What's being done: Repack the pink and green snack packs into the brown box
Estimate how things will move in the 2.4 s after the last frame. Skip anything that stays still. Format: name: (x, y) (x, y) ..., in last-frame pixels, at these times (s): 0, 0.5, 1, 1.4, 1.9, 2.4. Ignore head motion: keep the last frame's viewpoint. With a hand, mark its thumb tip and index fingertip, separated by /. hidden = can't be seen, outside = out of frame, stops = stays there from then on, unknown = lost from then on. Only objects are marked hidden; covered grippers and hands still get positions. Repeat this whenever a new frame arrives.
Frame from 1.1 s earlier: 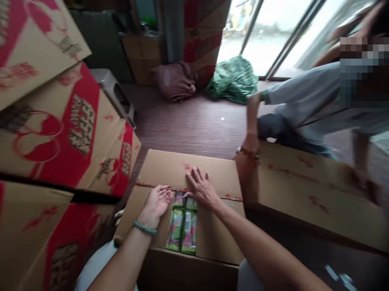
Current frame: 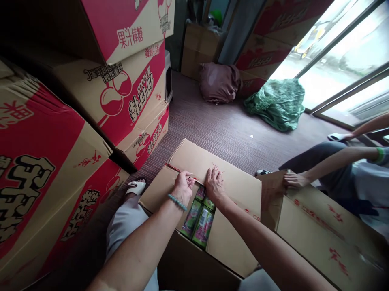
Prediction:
left hand: (190, 173)/(189, 174) (194, 173)/(193, 173) (215, 192)/(215, 192) (215, 184)/(216, 188) (217, 179)/(216, 185) (215, 198)/(214, 201)
right hand: (211, 182)/(210, 170) (216, 184)/(212, 171) (224, 195)/(222, 190) (214, 219)/(212, 207) (247, 220)/(258, 221) (232, 252)/(236, 253)

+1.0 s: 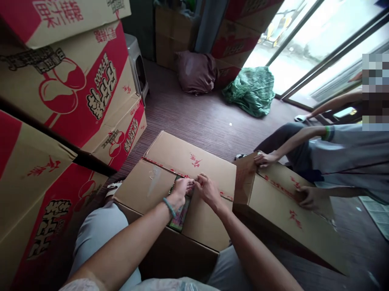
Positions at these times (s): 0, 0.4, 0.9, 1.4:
left hand: (192, 181)/(191, 181) (192, 173)/(193, 177) (194, 169)/(193, 174) (192, 187)/(191, 189)
right hand: (201, 182)/(199, 178) (193, 206)/(191, 195) (223, 201)/(234, 201) (211, 232)/(217, 232)

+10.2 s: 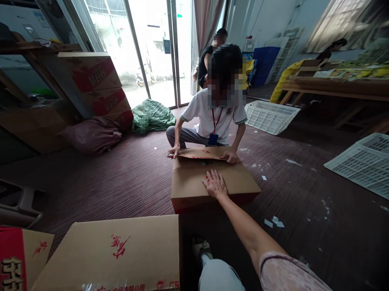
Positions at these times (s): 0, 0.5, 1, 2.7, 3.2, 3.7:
brown cardboard box of pink and green snack packs: (115, 267) (115, 267) outside (114, 288) (110, 289) outside
right hand: (203, 180)/(207, 172) (207, 189)/(211, 179) (159, 206)/(164, 209) (141, 265)/(159, 238) (134, 270)/(151, 235) (109, 266)/(123, 232)

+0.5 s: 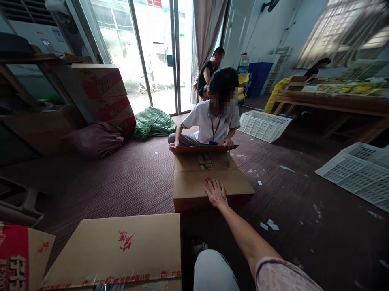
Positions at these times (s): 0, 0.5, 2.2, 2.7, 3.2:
brown cardboard box of pink and green snack packs: (115, 267) outside (117, 284) (114, 285) (117, 288)
right hand: (206, 190)/(210, 182) (163, 203)/(167, 207) (147, 256)/(162, 234) (140, 260)/(156, 230) (117, 257)/(129, 227)

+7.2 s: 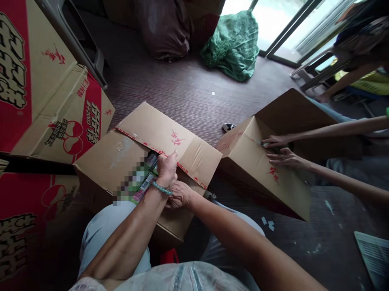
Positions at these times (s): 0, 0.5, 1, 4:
brown cardboard box of pink and green snack packs: (149, 170) (150, 174) (152, 175) (140, 163)
right hand: (161, 203)/(159, 197) (178, 176)/(185, 158) (191, 166)/(190, 154) (188, 191)/(200, 190)

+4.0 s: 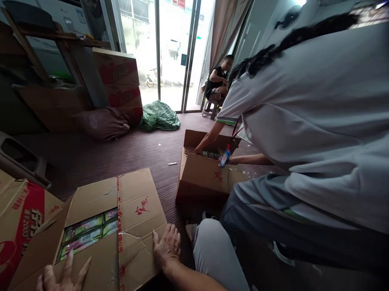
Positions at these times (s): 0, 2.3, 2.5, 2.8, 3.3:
brown cardboard box of pink and green snack packs: (100, 234) (104, 252) (102, 250) (98, 250) (105, 250)
right hand: (159, 233)/(170, 225) (138, 273)/(146, 264) (148, 254)/(158, 243) (112, 210)/(116, 211) (109, 214)/(119, 207)

